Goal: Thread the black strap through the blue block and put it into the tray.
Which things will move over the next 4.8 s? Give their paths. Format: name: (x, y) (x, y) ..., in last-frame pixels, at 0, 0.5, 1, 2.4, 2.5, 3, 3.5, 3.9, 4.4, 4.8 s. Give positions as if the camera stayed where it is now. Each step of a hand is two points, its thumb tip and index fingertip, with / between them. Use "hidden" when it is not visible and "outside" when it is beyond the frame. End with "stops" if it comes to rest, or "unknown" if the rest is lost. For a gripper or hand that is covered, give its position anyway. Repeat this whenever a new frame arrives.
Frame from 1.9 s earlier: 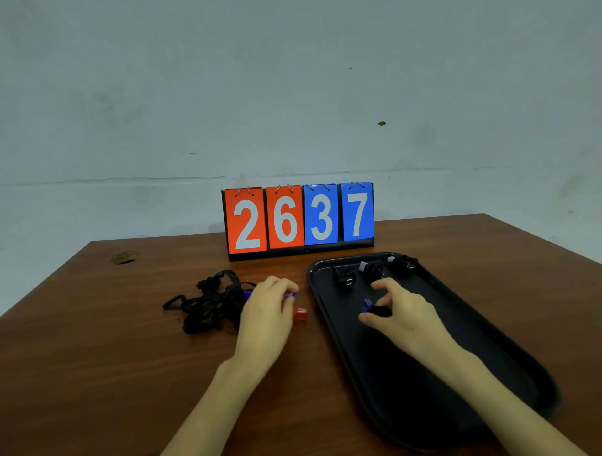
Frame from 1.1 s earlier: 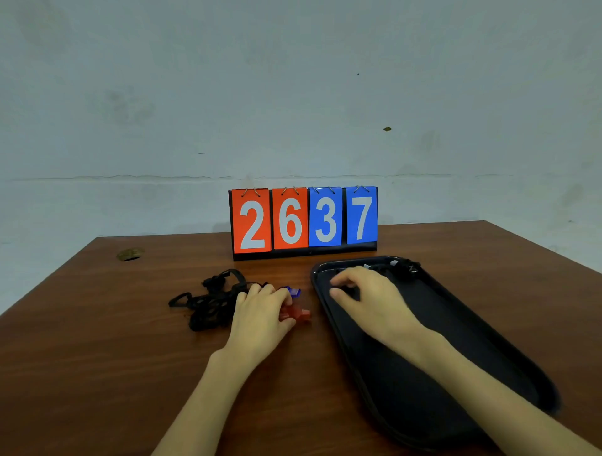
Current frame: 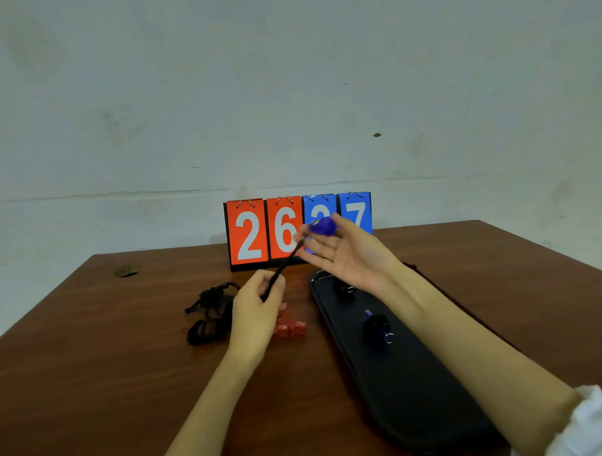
blue whistle with black strap: (323, 227) (373, 248) (403, 242) (359, 233) (355, 238) (358, 239) (325, 291) (315, 307) (335, 252) (328, 287)
left hand: (282, 275)/(288, 278) (245, 283)/(253, 270) (217, 290)/(216, 288) (308, 288)/(314, 306) (312, 300)/(323, 301) (316, 283)/(329, 290) (313, 292)/(319, 283) (312, 284)/(325, 288) (321, 293)/(330, 299) (332, 298)/(335, 300)
right hand: (329, 214)/(303, 226) (364, 240)/(359, 256) (394, 238)/(395, 248) (348, 240)/(344, 234) (345, 247)/(337, 240) (352, 241)/(341, 240) (329, 295)/(327, 291) (330, 312)/(324, 309) (344, 262)/(345, 256) (338, 293)/(334, 287)

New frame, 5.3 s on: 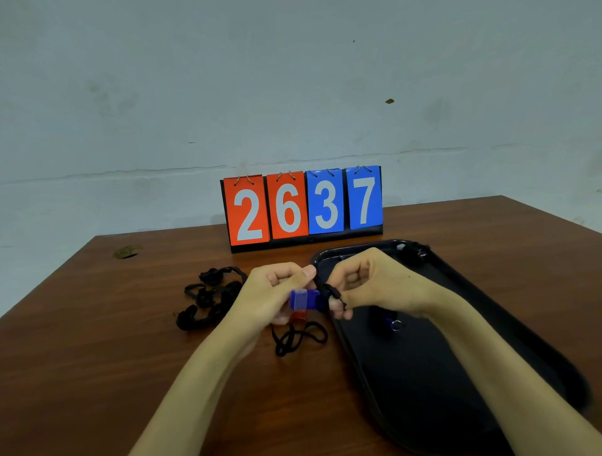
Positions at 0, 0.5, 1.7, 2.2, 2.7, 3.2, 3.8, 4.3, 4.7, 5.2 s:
blue whistle with black strap: (310, 300) (348, 225) (319, 261) (335, 251) (312, 306) (312, 276) (319, 258) (311, 270) (313, 274) (310, 287)
left hand: (313, 267)/(313, 295) (327, 278)/(324, 285) (312, 263)/(323, 300) (332, 290)/(333, 299) (321, 275)/(318, 285) (311, 265)/(320, 286) (315, 278)/(315, 269) (306, 269)/(307, 259) (311, 280)/(307, 260) (299, 280)/(306, 280)
right hand: (328, 304)/(324, 301) (354, 240)/(355, 235) (334, 275)/(332, 275) (345, 260)/(346, 254) (326, 307)/(321, 304) (326, 287)/(320, 286) (329, 266)/(330, 265) (317, 274)/(320, 277) (316, 276)/(320, 283) (311, 286)/(315, 297)

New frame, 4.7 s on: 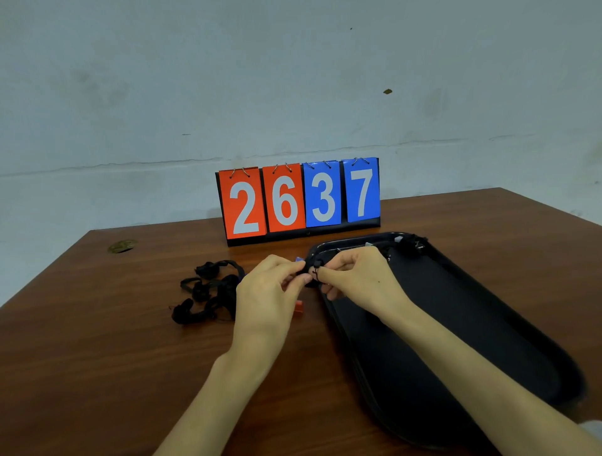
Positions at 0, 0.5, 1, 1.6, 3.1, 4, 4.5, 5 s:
blue whistle with black strap: (309, 267) (305, 280) (311, 284) (311, 272) hidden (430, 294) stops
blue whistle with black strap: (243, 285) (243, 285) (243, 285) (243, 285) (244, 283) (246, 276) (283, 227) (352, 153)
left hand: (307, 273)/(303, 253) (295, 273)/(302, 273) (307, 274)/(309, 276) (306, 278)/(287, 236) (235, 281)/(252, 270) (236, 278)/(243, 272) (272, 245)/(271, 223) (251, 256)/(236, 234)
right hand: (312, 269)/(317, 276) (308, 279)/(311, 290) (313, 280)/(318, 293) (315, 272)/(321, 278) (412, 258)/(412, 271) (246, 263)/(253, 267) (269, 241)/(267, 231) (347, 166)/(339, 169)

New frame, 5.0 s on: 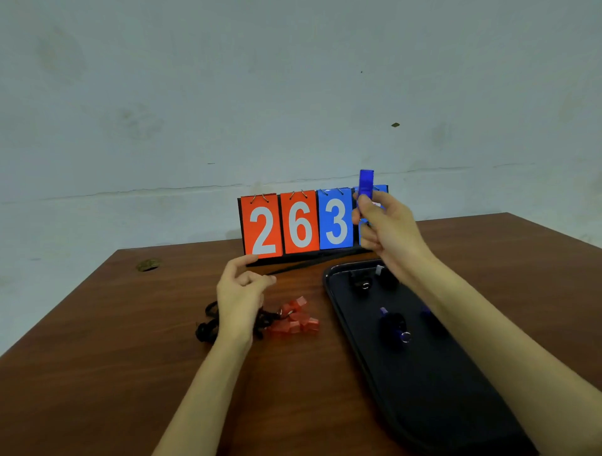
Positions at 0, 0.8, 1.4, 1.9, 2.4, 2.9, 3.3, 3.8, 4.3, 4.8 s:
blue whistle with black strap: (365, 186) (388, 220) (342, 209) (325, 271) (319, 283) (317, 271) (337, 269) (321, 313) (332, 258) (340, 265)
left hand: (271, 276)/(258, 255) (245, 285)/(244, 290) (316, 273)/(328, 278) (307, 273)/(307, 272) (309, 278)/(323, 282) (322, 284)/(335, 289) (336, 293)/(338, 307) (323, 284)/(321, 287) (326, 277)/(338, 291) (339, 296)/(338, 298)
right hand: (360, 196)/(353, 198) (383, 231)/(384, 217) (334, 221)/(337, 216) (333, 273)/(328, 261) (331, 291)/(323, 287) (334, 278)/(327, 267) (349, 272)/(347, 259) (340, 306)/(329, 300) (350, 267)/(344, 257) (353, 266)/(352, 254)

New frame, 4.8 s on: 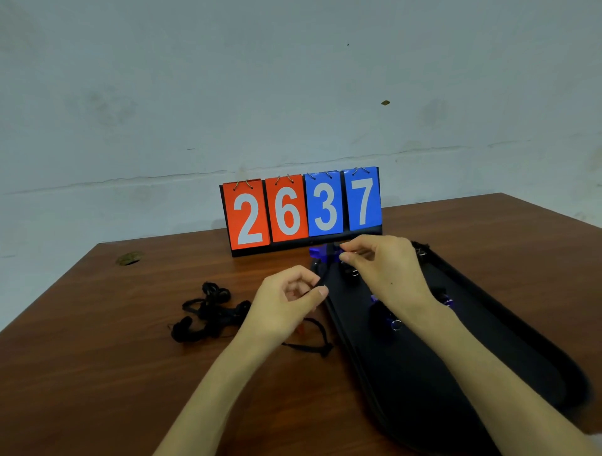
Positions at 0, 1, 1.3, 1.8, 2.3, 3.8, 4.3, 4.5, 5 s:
blue whistle with black strap: (326, 253) (315, 249) (338, 228) (324, 263) (306, 316) (306, 291) (306, 290) (307, 290) (305, 296)
left hand: (326, 285)/(325, 287) (308, 266)/(322, 284) (314, 274)/(324, 283) (332, 288)/(336, 300) (309, 268)/(309, 289) (298, 273)/(298, 262) (294, 273)/(300, 265) (297, 275)/(303, 265) (311, 286)/(304, 274)
right hand: (341, 254)/(340, 240) (334, 257)/(326, 249) (355, 239)/(352, 230) (337, 262)/(335, 251) (323, 304)/(315, 300) (318, 286)/(312, 276) (317, 286)/(310, 275) (317, 286)/(309, 275) (313, 288)/(308, 283)

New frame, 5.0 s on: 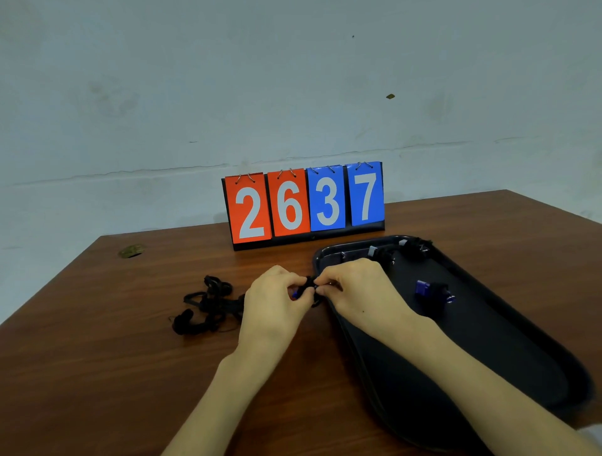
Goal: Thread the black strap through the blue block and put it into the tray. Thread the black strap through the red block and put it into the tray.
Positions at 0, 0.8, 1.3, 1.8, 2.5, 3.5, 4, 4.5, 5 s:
blue whistle with black strap: (306, 291) (306, 297) (301, 296) (286, 295) (301, 289) (469, 278) (470, 285) (462, 285) (454, 286)
red whistle with black strap: hidden hidden hidden hidden hidden (284, 293) (284, 293) (289, 287) (293, 281)
left hand: (312, 280)/(306, 269) (300, 280)/(295, 274) (297, 267)/(297, 270) (270, 254)/(271, 258) (296, 268)/(302, 276) (441, 300)/(427, 277) (443, 310)/(432, 278) (328, 294)/(308, 296) (298, 277)/(295, 281)
right hand: (314, 282)/(309, 278) (312, 291)/(308, 285) (310, 288)/(304, 282) (298, 288)/(291, 283) (312, 284)/(306, 277) (463, 279)/(469, 279) (452, 293)/(470, 268) (413, 267)/(415, 268) (317, 290)/(295, 266)

